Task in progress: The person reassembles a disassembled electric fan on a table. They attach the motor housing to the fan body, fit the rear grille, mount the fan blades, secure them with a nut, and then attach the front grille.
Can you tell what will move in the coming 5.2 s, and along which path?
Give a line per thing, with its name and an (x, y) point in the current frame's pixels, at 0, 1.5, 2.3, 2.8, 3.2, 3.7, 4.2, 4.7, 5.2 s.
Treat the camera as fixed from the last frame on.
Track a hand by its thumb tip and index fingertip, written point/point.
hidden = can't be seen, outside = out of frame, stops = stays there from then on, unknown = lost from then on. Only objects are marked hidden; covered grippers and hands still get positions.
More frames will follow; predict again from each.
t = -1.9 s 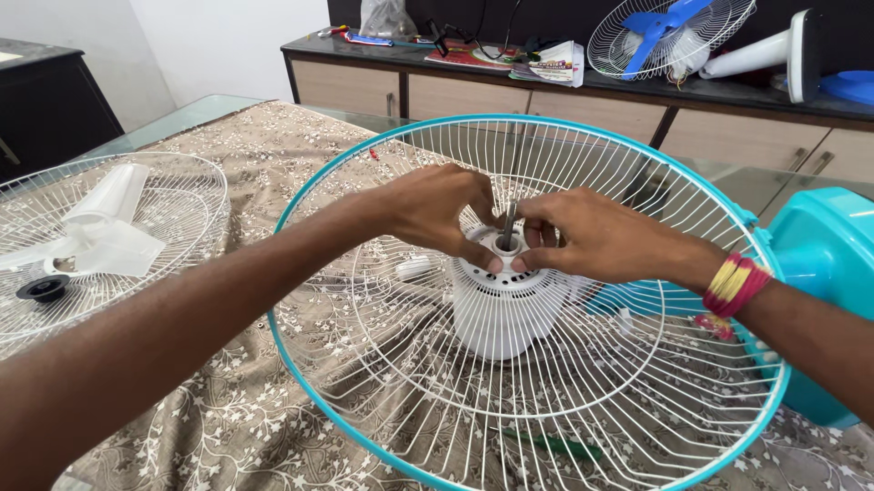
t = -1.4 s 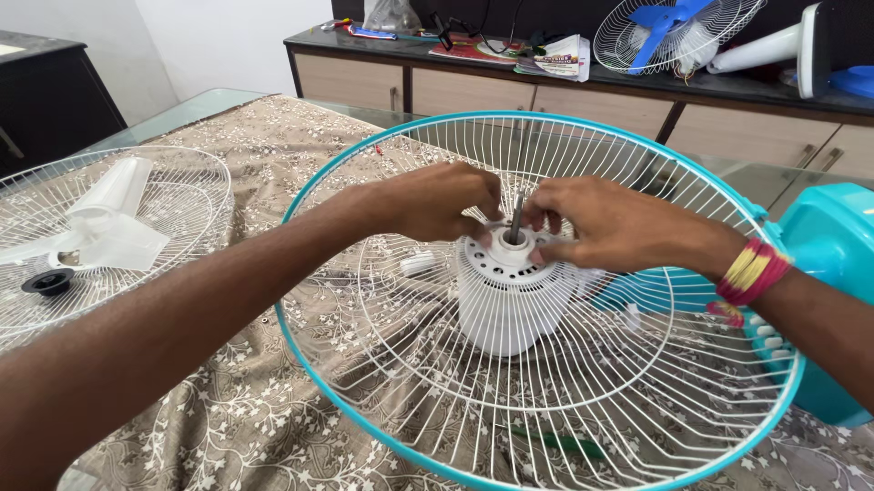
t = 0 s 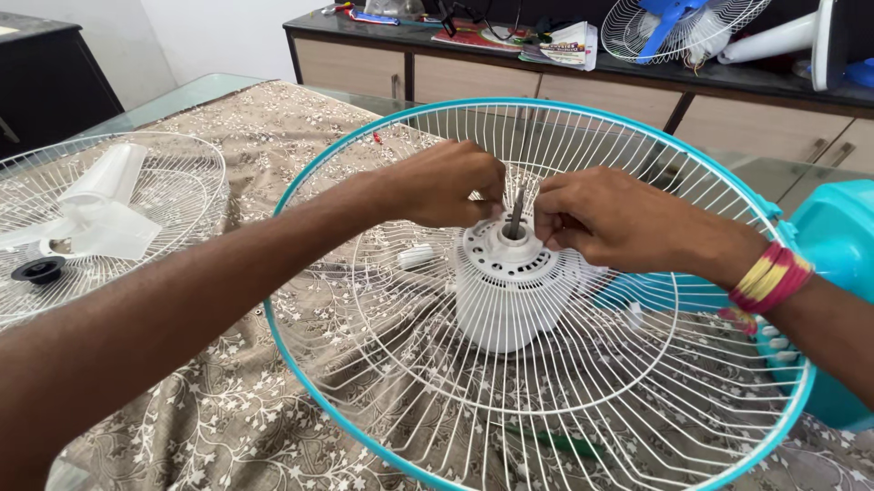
translucent white three-blade fan propeller: (82, 220) (82, 220) (82, 220) (82, 220) (82, 220) (82, 220) (82, 220) (83, 220) (56, 16)
black blade cap nut: (40, 270) (40, 270) (40, 270) (40, 270) (40, 270) (46, 276) (29, 232) (3, 167) outside
left hand: (496, 215)/(490, 210) (497, 230)/(493, 212) (498, 231)/(502, 220) (506, 206)/(507, 203) (375, 87)/(391, 75) (57, 259)/(49, 231) (59, 234)/(64, 221) (59, 245)/(38, 246) (9, 4)/(12, 12)
right hand: (552, 245)/(553, 236) (544, 248)/(536, 228) (557, 248)/(541, 217) (555, 249)/(549, 235) (567, 256)/(567, 242) (601, 243)/(595, 220) (609, 236)/(600, 216) (608, 245)/(601, 224) (575, 199)/(572, 181)

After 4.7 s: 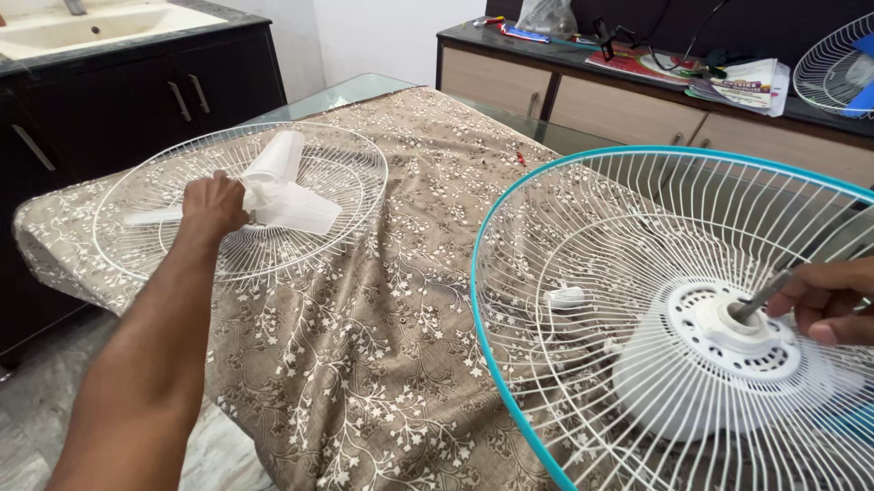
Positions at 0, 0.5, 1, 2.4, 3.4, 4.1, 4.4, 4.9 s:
translucent white three-blade fan propeller: (259, 198) (312, 32) (829, 178) (764, 253) (789, 310) stops
black blade cap nut: (236, 154) (246, 67) (733, 253) (681, 274) hidden outside outside outside
left hand: (234, 215)/(220, 213) (273, 17)/(270, 23) (750, 213)/(723, 234) (700, 254)/(668, 275) (743, 318)/(765, 268) (869, 123)/(804, 178) (849, 127)/(778, 207) (754, 323)/(749, 225)
right hand: (796, 337)/(783, 306) (797, 288)/(789, 261) outside outside (839, 372)/(818, 287) (784, 259)/(818, 196) (760, 266)/(800, 239) (790, 296)/(824, 279)

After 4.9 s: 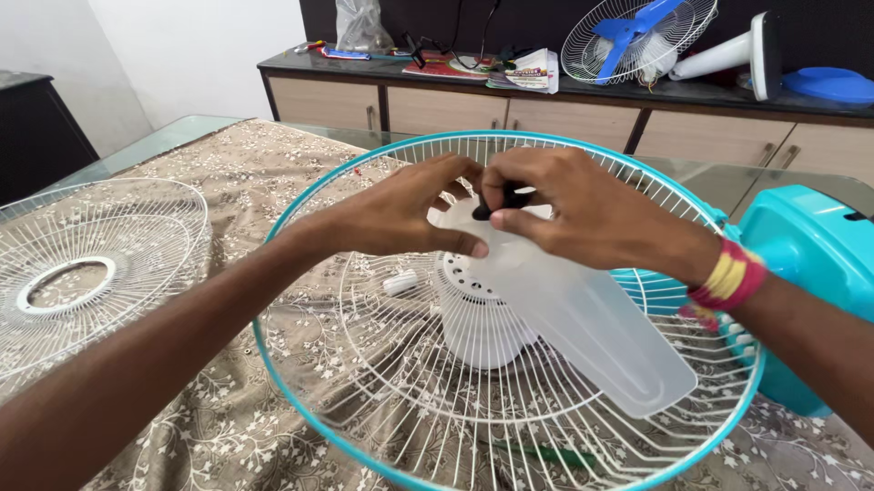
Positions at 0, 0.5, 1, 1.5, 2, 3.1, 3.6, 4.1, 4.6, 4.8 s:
black blade cap nut: (500, 203) (511, 170) (514, 166) (501, 199) (497, 204) stops
left hand: (484, 253)/(478, 181) (478, 247)/(479, 191) (492, 248)/(473, 198) (498, 239)/(479, 191) (479, 238)/(484, 189) (474, 240)/(487, 195) (478, 244)/(483, 191) (481, 241)/(498, 187) (475, 240)/(489, 188) (472, 240)/(488, 186)
right hand: (493, 226)/(510, 207) (512, 180)/(508, 154) (505, 181)/(512, 157) (499, 223)/(490, 185) (516, 206)/(483, 183) (513, 219)/(479, 197) (522, 225)/(480, 207) (506, 216)/(485, 138) (507, 224)/(496, 190) (524, 206)/(499, 165)

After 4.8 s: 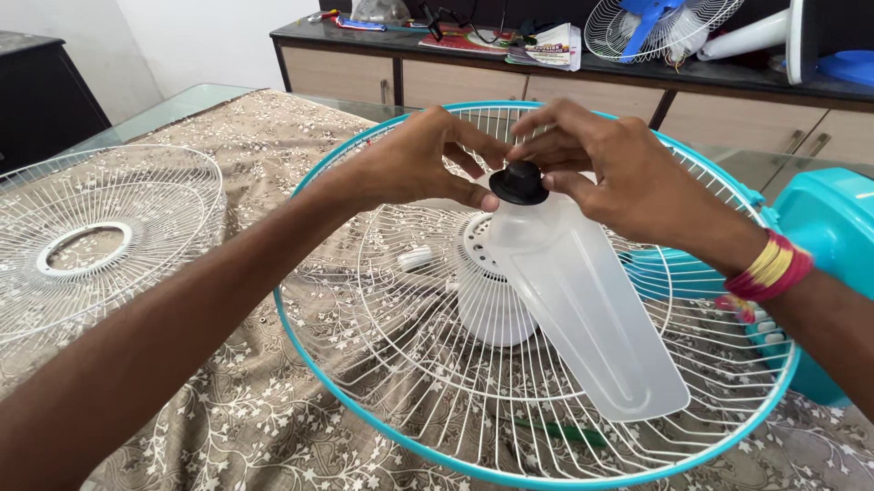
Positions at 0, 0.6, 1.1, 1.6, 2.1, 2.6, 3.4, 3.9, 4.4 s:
left hand: (492, 214)/(509, 159) (494, 215)/(504, 143) (495, 214)/(521, 126) (489, 210)/(492, 165) (492, 207)/(472, 182) (492, 208)/(477, 186) (489, 212)/(491, 195) (494, 212)/(505, 139) (469, 235)/(489, 166)
right hand: (549, 179)/(525, 135) (536, 190)/(487, 170) (535, 179)/(527, 116) (530, 187)/(543, 132) (530, 197)/(545, 137) (525, 199)/(542, 138) (532, 186)/(534, 138) (502, 208)/(526, 173) (517, 201)/(503, 171)

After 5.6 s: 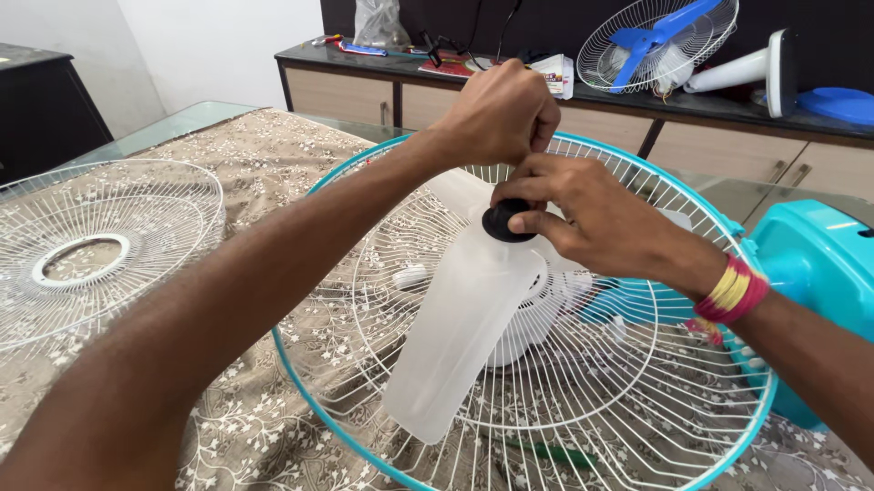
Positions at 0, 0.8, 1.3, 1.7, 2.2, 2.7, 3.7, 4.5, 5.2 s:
white wire fan grille: (81, 259) (60, 263) (38, 44) outside (522, 3) (505, 68) (251, 60) (212, 204) (232, 226)
left hand: (525, 152)/(529, 146) (183, 296)/(147, 293) (77, 154)/(57, 154) outside (217, 10)/(259, 6) (261, 60)/(286, 80) (54, 143)/(87, 124) (92, 252)/(110, 246) (90, 244)/(81, 246)
right hand: (513, 224)/(499, 205) (529, 191)/(528, 163) (537, 180)/(528, 150) (567, 120)/(607, 25) (814, 19)/(787, 33) (733, 81)/(770, 60) (573, 226)/(571, 124) (505, 275)/(509, 187) (521, 212)/(525, 198)

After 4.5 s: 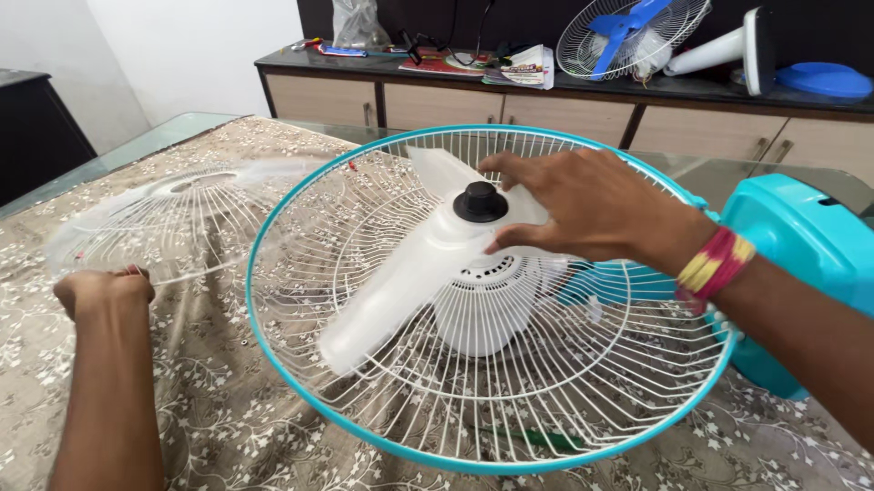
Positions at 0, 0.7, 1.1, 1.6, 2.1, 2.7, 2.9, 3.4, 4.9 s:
white wire fan grille: (198, 205) (219, 224) stops
left hand: (82, 261)/(99, 254) (79, 252)/(70, 255) (417, 275)/(409, 194) (377, 250)/(429, 181) (387, 228)/(446, 183) (421, 182)/(460, 147) (437, 158)/(456, 142) (383, 170)/(382, 120) (289, 193)/(350, 190)
right hand: (487, 254)/(489, 169) (500, 192)/(504, 179) (452, 207)/(503, 192) (455, 166)/(503, 180) (454, 178)/(521, 182) (460, 186)/(525, 190) (459, 186)/(521, 189) (444, 200)/(496, 194) (569, 184)/(588, 146)

